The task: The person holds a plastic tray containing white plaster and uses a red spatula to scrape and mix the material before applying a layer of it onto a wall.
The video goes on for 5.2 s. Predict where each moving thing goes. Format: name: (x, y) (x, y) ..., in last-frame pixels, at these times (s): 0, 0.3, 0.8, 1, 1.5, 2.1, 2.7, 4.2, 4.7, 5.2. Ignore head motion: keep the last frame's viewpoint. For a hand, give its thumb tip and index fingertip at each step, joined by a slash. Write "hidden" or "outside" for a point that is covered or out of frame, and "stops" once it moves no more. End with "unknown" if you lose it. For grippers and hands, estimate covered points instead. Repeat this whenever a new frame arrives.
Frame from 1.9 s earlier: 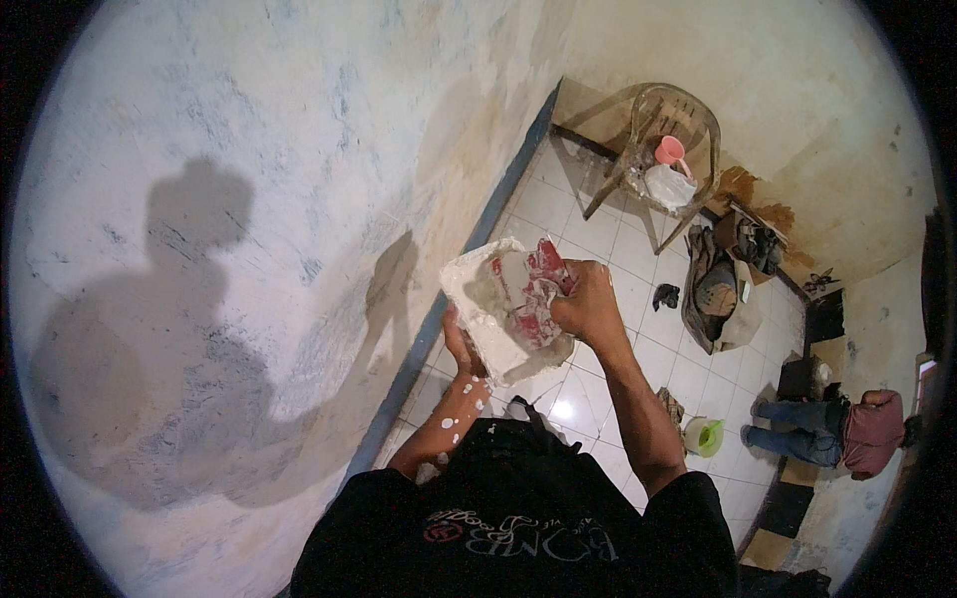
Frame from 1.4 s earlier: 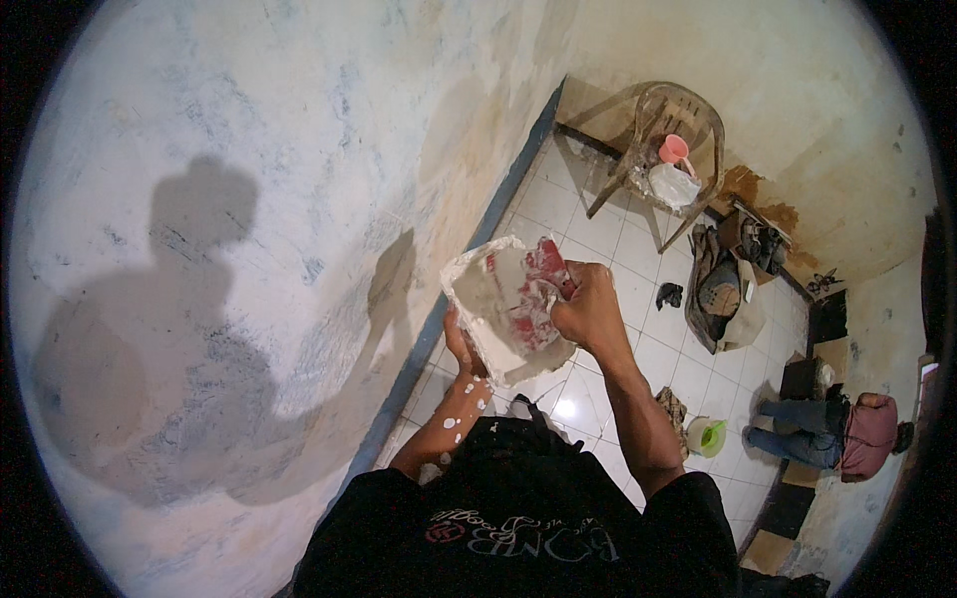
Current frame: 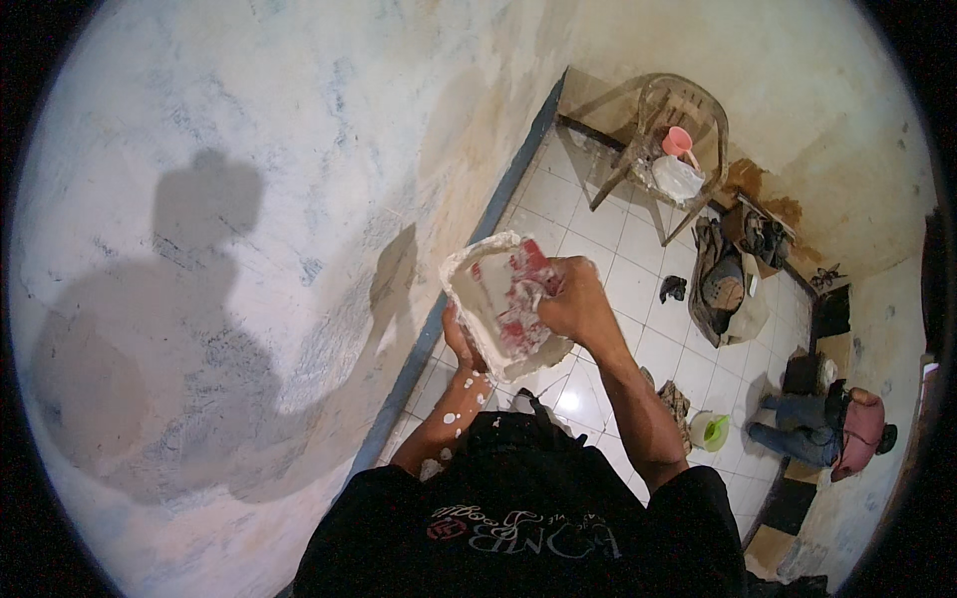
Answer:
plastic tray of white plaster: (501, 308) (499, 306) (487, 294) (487, 301) (497, 308) (496, 310) (509, 313) (492, 306) (496, 307) (500, 308)
red spatula: (520, 293) (546, 278) (488, 309) (501, 304) (532, 288) (530, 295) (545, 270) (508, 299) (538, 278) (525, 296)
left hand: (447, 299)/(478, 266) (443, 300)/(475, 268) (443, 301)/(479, 276) (440, 304)/(475, 275) (443, 304)/(476, 267) (452, 307)/(483, 274) (463, 308)/(492, 281) (446, 303)/(480, 274) unknown
right hand: (543, 297)/(533, 286) (557, 295)/(554, 275) (507, 335)/(496, 301) (523, 325)/(510, 295) (550, 298)/(542, 285) (541, 309)/(547, 294) (560, 276)/(556, 257) (521, 319)/(513, 289) (553, 290)/(548, 276) (549, 296)/(542, 283)

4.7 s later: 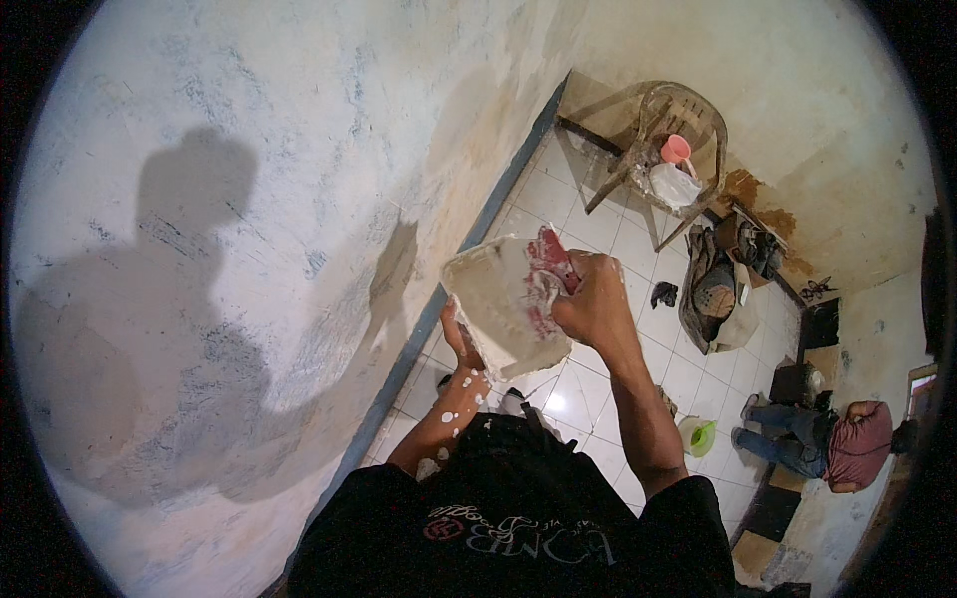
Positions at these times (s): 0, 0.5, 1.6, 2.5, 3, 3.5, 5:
red spatula: (546, 280) (530, 297) (508, 303) (543, 271) (522, 294) (496, 299) (541, 292)
right hand: (560, 293)/(555, 278) (555, 299)/(548, 284) (523, 315)/(523, 296) (550, 294)/(550, 282) (525, 322)/(516, 288) (515, 324)/(506, 294) (544, 295)/(544, 285)

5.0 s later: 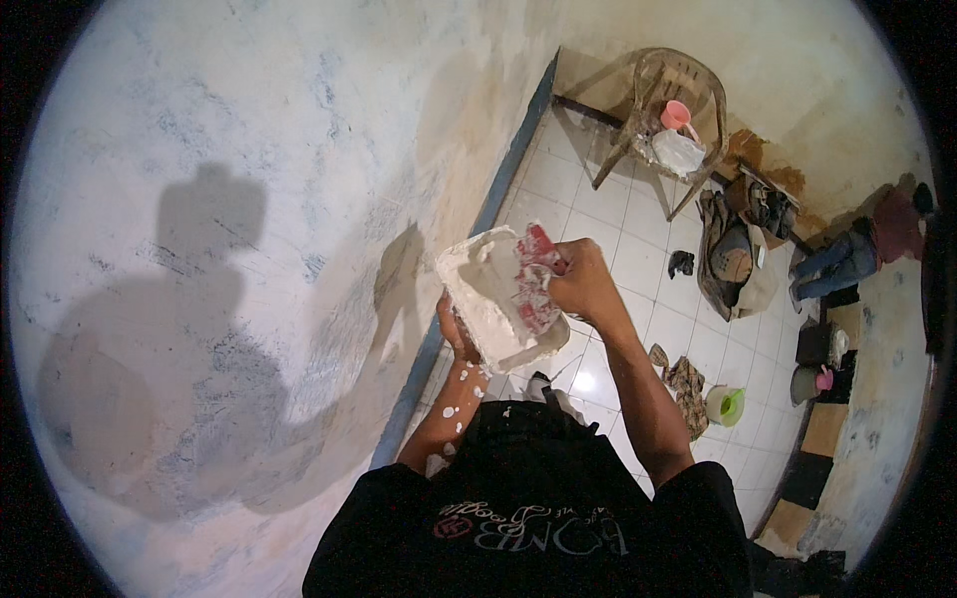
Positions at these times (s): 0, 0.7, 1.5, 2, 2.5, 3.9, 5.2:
plastic tray of white plaster: (498, 299) (490, 300) (506, 303) (523, 309) hidden (496, 324) (442, 332)
red spatula: (535, 275) (514, 291) (529, 284) (528, 277) (546, 279) (525, 296) (476, 302)
left hand: (440, 289)/(467, 254) (443, 297)/(477, 259) (458, 304)/(488, 271) (489, 302)/(512, 284) unknown
right hand: (538, 278)/(538, 267) (531, 313)/(530, 294) (543, 309)/(539, 283) (547, 297)/(547, 278) (571, 297)/(569, 281) (542, 320)/(530, 299) (482, 304)/(479, 297)

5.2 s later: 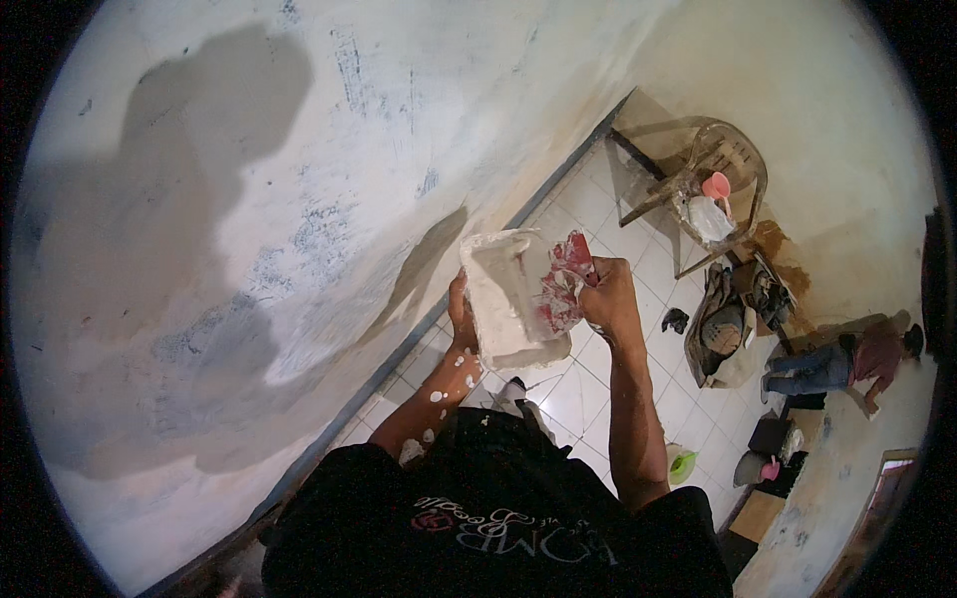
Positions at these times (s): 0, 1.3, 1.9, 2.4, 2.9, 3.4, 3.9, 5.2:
red spatula: (562, 280) (542, 288) (536, 288) (520, 292) (533, 285) (552, 281) (538, 292) (544, 295)
left hand: (464, 269)/(500, 250) (464, 279)/(497, 256) (460, 284)/(496, 261) (460, 283)/(493, 259) (464, 287)/(497, 261) (456, 287)/(493, 262) (464, 286)/(502, 266) (468, 283)/(506, 266)
right hand: (569, 283)/(564, 276) (558, 293)/(555, 289) (544, 302)/(546, 295) (535, 302)/(538, 294) (540, 308)/(545, 297) (556, 303)/(552, 281) (539, 314)/(538, 293) (557, 313)/(557, 302)

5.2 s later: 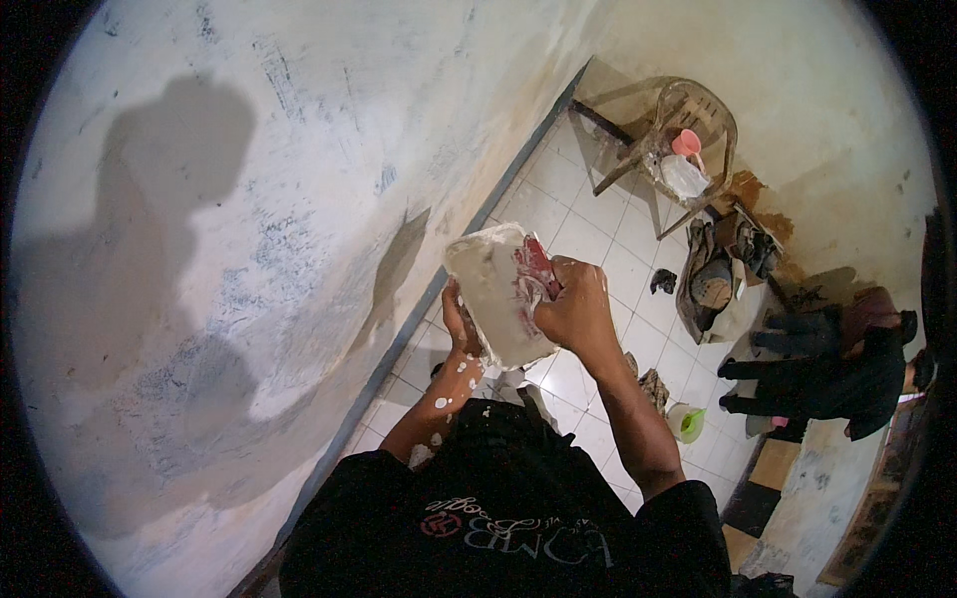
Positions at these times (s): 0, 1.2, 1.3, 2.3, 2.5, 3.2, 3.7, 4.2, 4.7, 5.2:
plastic tray of white plaster: (498, 298) (512, 299) (514, 298) (525, 294) (524, 292) (523, 285) (525, 296) (525, 283) (527, 280) (534, 286)
red spatula: (531, 280) (544, 276) (544, 275) (570, 274) (575, 267) (589, 289) (572, 272) (605, 281) (591, 259) (597, 251)
left hand: (449, 278)/(485, 254) (480, 281)/(504, 270) (482, 281)/(506, 268) (486, 272)/(503, 258) (480, 275)/(504, 252) (480, 268)/(497, 245) (497, 278)/(519, 250) (480, 271)/(498, 245) (483, 270)/(501, 242) (483, 267)/(506, 240)
right hand: (548, 296)/(547, 284) (555, 299)/(554, 282) (556, 300)/(554, 282) (569, 267)/(560, 262) (579, 270)/(578, 265) (592, 290)/(590, 282) (576, 276)/(576, 260) (608, 282)/(609, 272) (599, 254)/(599, 246) (597, 257)/(595, 248)

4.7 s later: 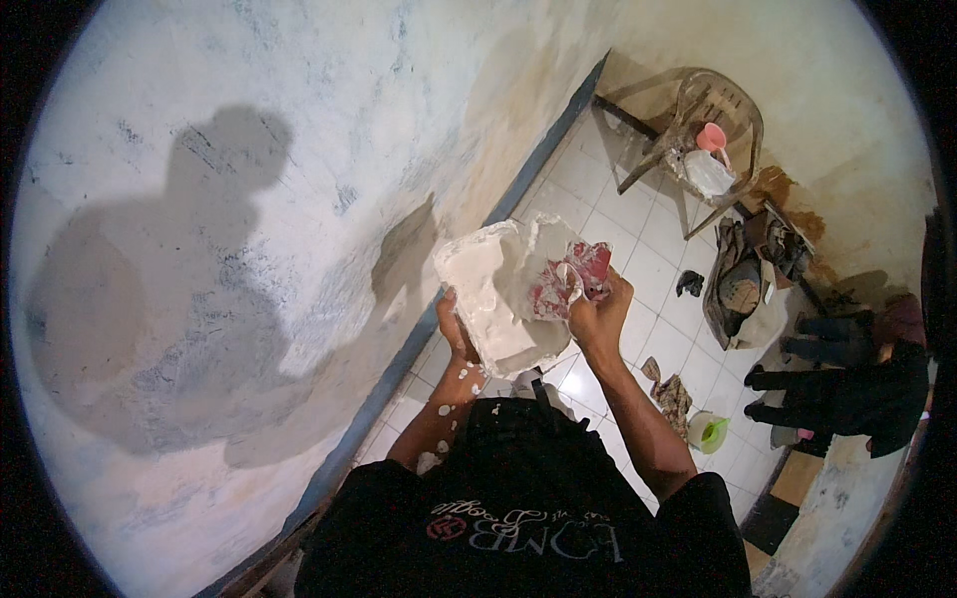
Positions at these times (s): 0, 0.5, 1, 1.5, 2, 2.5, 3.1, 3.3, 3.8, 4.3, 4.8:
red spatula: (562, 278) (566, 271) (558, 295) (535, 301) (546, 287) (535, 292) (516, 294) (532, 294) (557, 281) (540, 263) (553, 270)
left hand: (449, 289)/(476, 259) (449, 287)/(478, 257) (461, 284)/(486, 258) (468, 286)/(502, 261) (457, 286)/(496, 254) (459, 285)/(494, 260) (460, 286)/(495, 261) (464, 289)/(501, 264) (457, 289)/(493, 261) (455, 288)/(494, 258) (445, 284)/(479, 252)
right hand: (571, 273)/(571, 264) (566, 277)/(564, 267) (556, 296)/(559, 286) (538, 314)/(545, 301) (558, 296)/(559, 286) (546, 305)/(542, 292) (528, 313)/(531, 296) (542, 305)/(546, 289) (562, 298)/(563, 275) (545, 291)/(539, 263) (557, 289)/(558, 278)

